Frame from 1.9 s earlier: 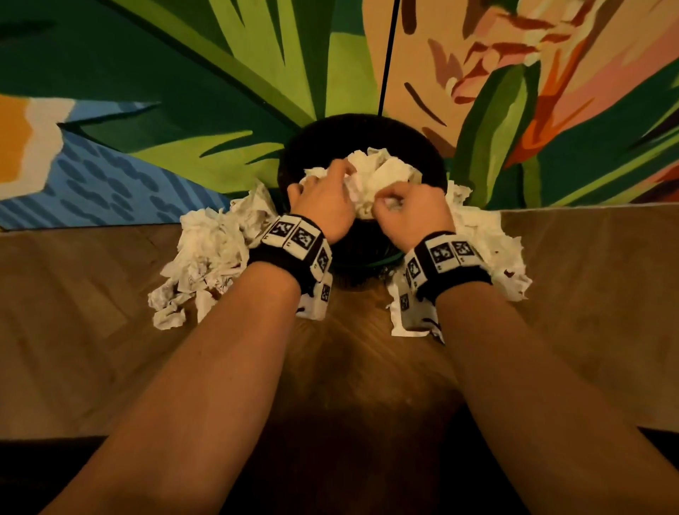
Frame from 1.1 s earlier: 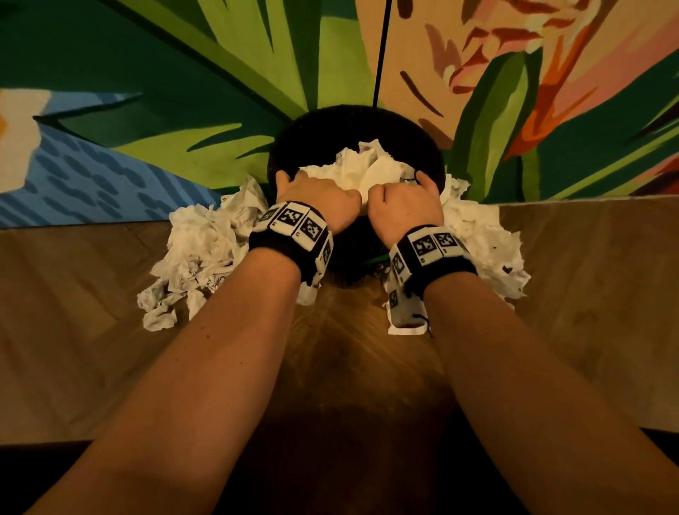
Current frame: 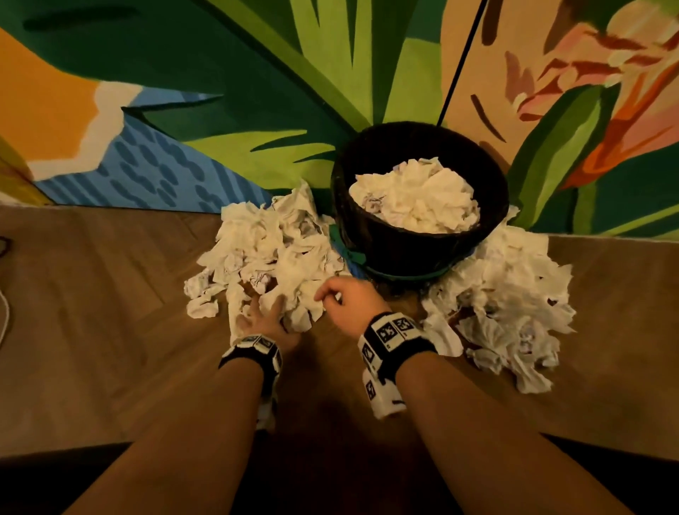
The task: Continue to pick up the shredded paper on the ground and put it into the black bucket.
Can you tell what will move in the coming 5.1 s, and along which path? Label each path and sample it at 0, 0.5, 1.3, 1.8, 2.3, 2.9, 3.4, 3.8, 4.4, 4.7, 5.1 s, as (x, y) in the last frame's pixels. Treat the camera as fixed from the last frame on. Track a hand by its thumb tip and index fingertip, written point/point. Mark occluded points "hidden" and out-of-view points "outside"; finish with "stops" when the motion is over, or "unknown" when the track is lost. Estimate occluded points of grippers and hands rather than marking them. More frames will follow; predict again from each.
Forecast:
handful of white paper scraps: (267, 294) (318, 309) (304, 338) (294, 315) (304, 334) (319, 350) (339, 374) (306, 331) (326, 254) (343, 246) (334, 226)
handful of white paper scraps: (302, 297) (355, 319) (368, 320) (410, 308) (347, 356) (358, 348) (396, 306) (401, 315) (410, 310) (381, 285) (410, 243)
left hand: (296, 327)/(281, 297) (338, 347)/(334, 324) (298, 314)/(296, 316) (283, 292)/(276, 293) (320, 338)/(322, 332) (332, 348)/(333, 348) (351, 395)/(341, 367) (315, 329)/(306, 314) (344, 262)/(330, 250) (363, 253)/(372, 237) (357, 210)/(358, 226)
right hand: (326, 294)/(315, 300) (356, 354)/(344, 330) (368, 320)/(367, 324) (395, 298)/(400, 305) (338, 374)/(327, 353) (349, 357)/(340, 335) (375, 300)/(384, 307) (383, 324)/(388, 310) (390, 315)/(396, 310) (375, 294)/(373, 308) (397, 241)/(390, 242)

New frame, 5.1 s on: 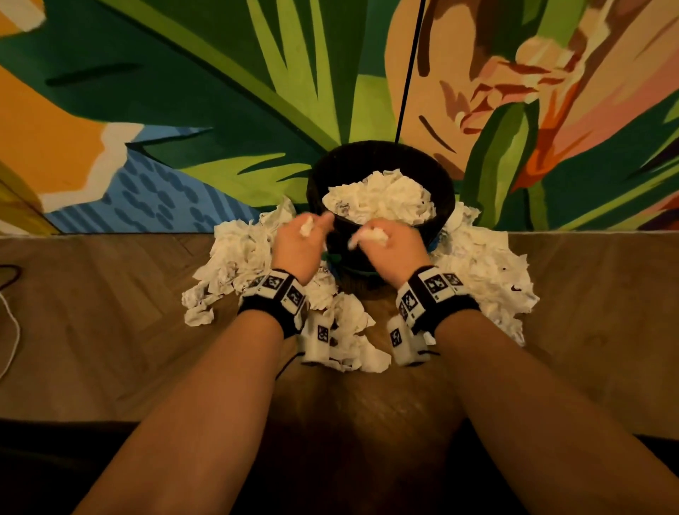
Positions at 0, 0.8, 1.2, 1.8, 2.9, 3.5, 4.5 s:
handful of white paper scraps: (308, 226) (350, 199) hidden hidden hidden hidden hidden
handful of white paper scraps: (370, 236) (414, 205) hidden hidden hidden hidden hidden
handful of torn white paper: (337, 338) (337, 338) (337, 338) (334, 324) (305, 320) (327, 370) (283, 211)
handful of torn white paper: (371, 358) (371, 358) (371, 358) (371, 358) (405, 343) (346, 369) (499, 227)
left hand: (325, 211)/(328, 226) (372, 209)/(353, 230) (371, 203)/(353, 221) (323, 307)/(319, 311) (299, 308)/(302, 307) (328, 380)/(327, 366) (290, 237)/(297, 231)
right hand: (360, 234)/(355, 237) (401, 210)/(401, 231) (400, 204)/(401, 232) (397, 336)/(400, 339) (401, 331)/(404, 331) (340, 387)/(335, 364) (489, 229)/(486, 222)

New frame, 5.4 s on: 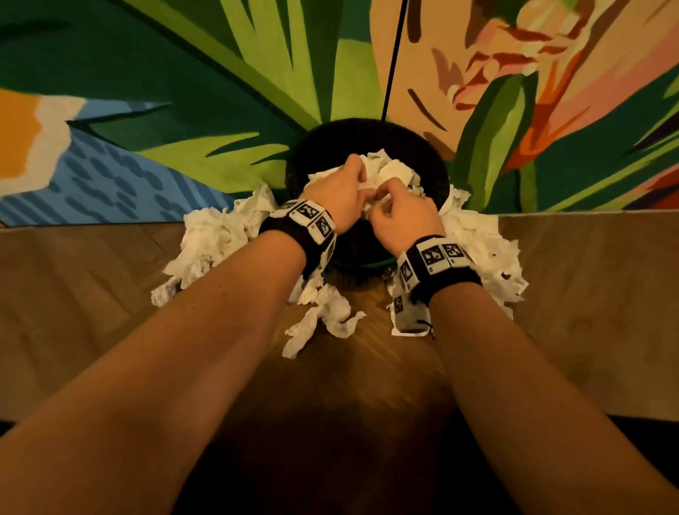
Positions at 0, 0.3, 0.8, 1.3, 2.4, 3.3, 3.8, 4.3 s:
handful of torn white paper: (363, 189) (348, 185) (331, 180) (331, 180) hidden hidden hidden hidden
crumpled white paper wad: (291, 290) (291, 290) (291, 290) (291, 290) (287, 289) (297, 344) (291, 318) (265, 187)
twisted white paper piece: (337, 312) (337, 312) (337, 312) (337, 312) (329, 315) (342, 335) (376, 328) (467, 235)
left hand: (370, 188)/(358, 179) (351, 182)/(342, 186) (360, 198)/(334, 220) (248, 168)/(258, 197) (292, 332)/(296, 301) (299, 347)/(291, 336) (290, 298)/(282, 315) (248, 173)/(266, 170)
right hand: (376, 206)/(376, 203) (376, 207)/(373, 208) (383, 201)/(389, 224) (453, 165)/(433, 171) (343, 348)/(337, 345) (349, 345)/(343, 335) (363, 320)/(372, 315) (473, 223)/(473, 219)

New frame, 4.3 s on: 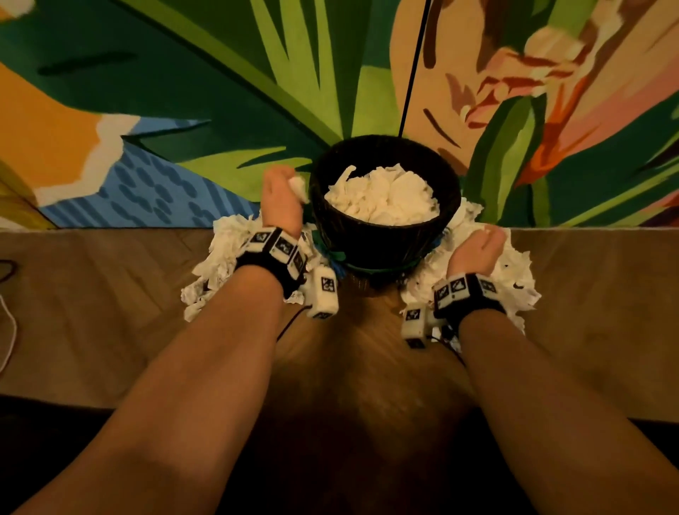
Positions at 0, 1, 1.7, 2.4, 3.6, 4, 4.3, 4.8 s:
crumpled white paper wad: (298, 189) (361, 199) hidden hidden hidden hidden hidden hidden
twisted white paper piece: (477, 242) (420, 206) hidden hidden hidden hidden hidden hidden
handful of crumpled white paper: hidden hidden hidden (295, 266) (299, 325) (306, 341) (313, 336) (270, 322)
crumpled white paper with markings: hidden hidden hidden (319, 269) (335, 312) (344, 333) (354, 335) (375, 330)
left hand: (278, 181)/(294, 178) (379, 208)/(362, 230) (289, 155)/(314, 172) (308, 280)/(303, 260) (289, 289)/(285, 285) (308, 340)/(292, 319) (315, 329)/(309, 333) (264, 315)/(267, 313)
right hand: (483, 231)/(484, 228) (401, 208)/(404, 238) (410, 164)/(404, 172) (318, 295)/(314, 285) (342, 336)/(336, 299) (343, 346)/(347, 330) (355, 325)/(355, 331) (380, 306)/(384, 304)

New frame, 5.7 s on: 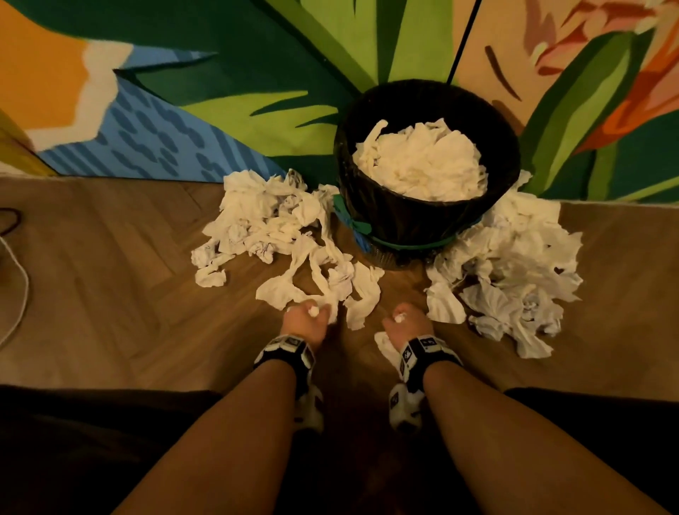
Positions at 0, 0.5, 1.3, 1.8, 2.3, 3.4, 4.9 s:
handful of crumpled white paper: (315, 311) (294, 267) (411, 161) (390, 159) hidden hidden hidden
crumpled white paper with markings: (393, 334) (427, 282) (472, 155) (460, 170) hidden (480, 172) (480, 172)
small white paper wad: (337, 287) (337, 287) (337, 287) (337, 287) (337, 287) (331, 297) (281, 315)
torn white paper piece: (363, 295) (363, 295) (363, 295) (363, 295) (363, 295) (361, 295) (382, 325)
left hand: (327, 303)/(317, 302) (313, 264)/(295, 257) (413, 174)/(417, 159) (412, 174)/(382, 199) (409, 168)/(399, 177) (333, 309)/(332, 289) (294, 326)/(292, 304)
right hand: (385, 319)/(391, 318) (412, 285)/(419, 280) (467, 156)/(474, 130) (445, 176)/(433, 203) (438, 182)/(430, 189) (364, 317)/(354, 278) (387, 333)/(378, 314)

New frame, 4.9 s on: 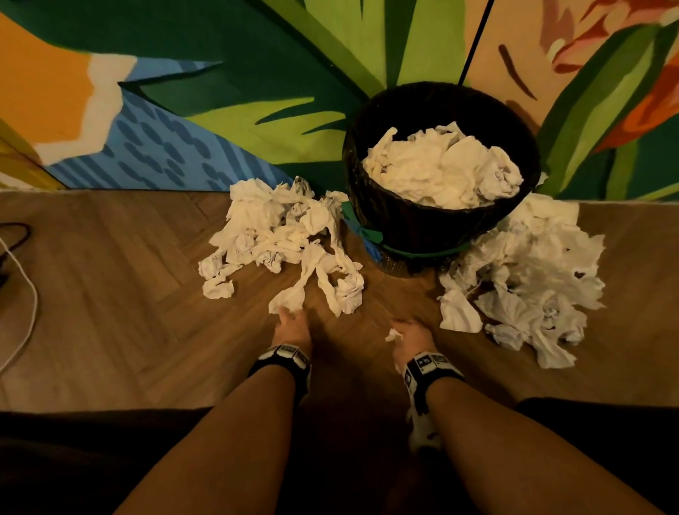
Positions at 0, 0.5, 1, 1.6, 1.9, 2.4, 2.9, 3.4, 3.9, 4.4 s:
small white paper wad: (291, 327) (286, 240) (434, 155) (419, 162) hidden hidden hidden hidden hidden hidden
torn white paper piece: (395, 336) (493, 271) (495, 170) (485, 184) (483, 182) (487, 181) stops
white paper strip: (291, 292) (291, 292) (291, 292) (291, 292) (291, 292) (291, 292) (291, 292) (300, 285) (317, 284) (316, 308)
crumpled white paper strip with markings: (347, 291) (347, 291) (347, 291) (347, 291) (347, 291) (347, 291) (347, 291) (339, 290) (355, 306) (348, 293)
left hand: (304, 338)/(302, 314) (290, 218)/(292, 226) (423, 162)/(429, 122) (436, 169)/(408, 207) (426, 182)/(393, 216) (409, 162)/(411, 155) (295, 241)/(301, 238) (306, 329)/(302, 293) (330, 315)/(329, 312) (317, 321)/(314, 307)
right hand: (400, 343)/(391, 323) (494, 259)/(487, 258) (492, 186)/(508, 152) (474, 187)/(463, 193) (469, 189)/(453, 202) (464, 177)/(457, 180) (331, 200)/(320, 207) (345, 305)/(335, 278) (352, 309)/(361, 302) (351, 301)/(347, 295)

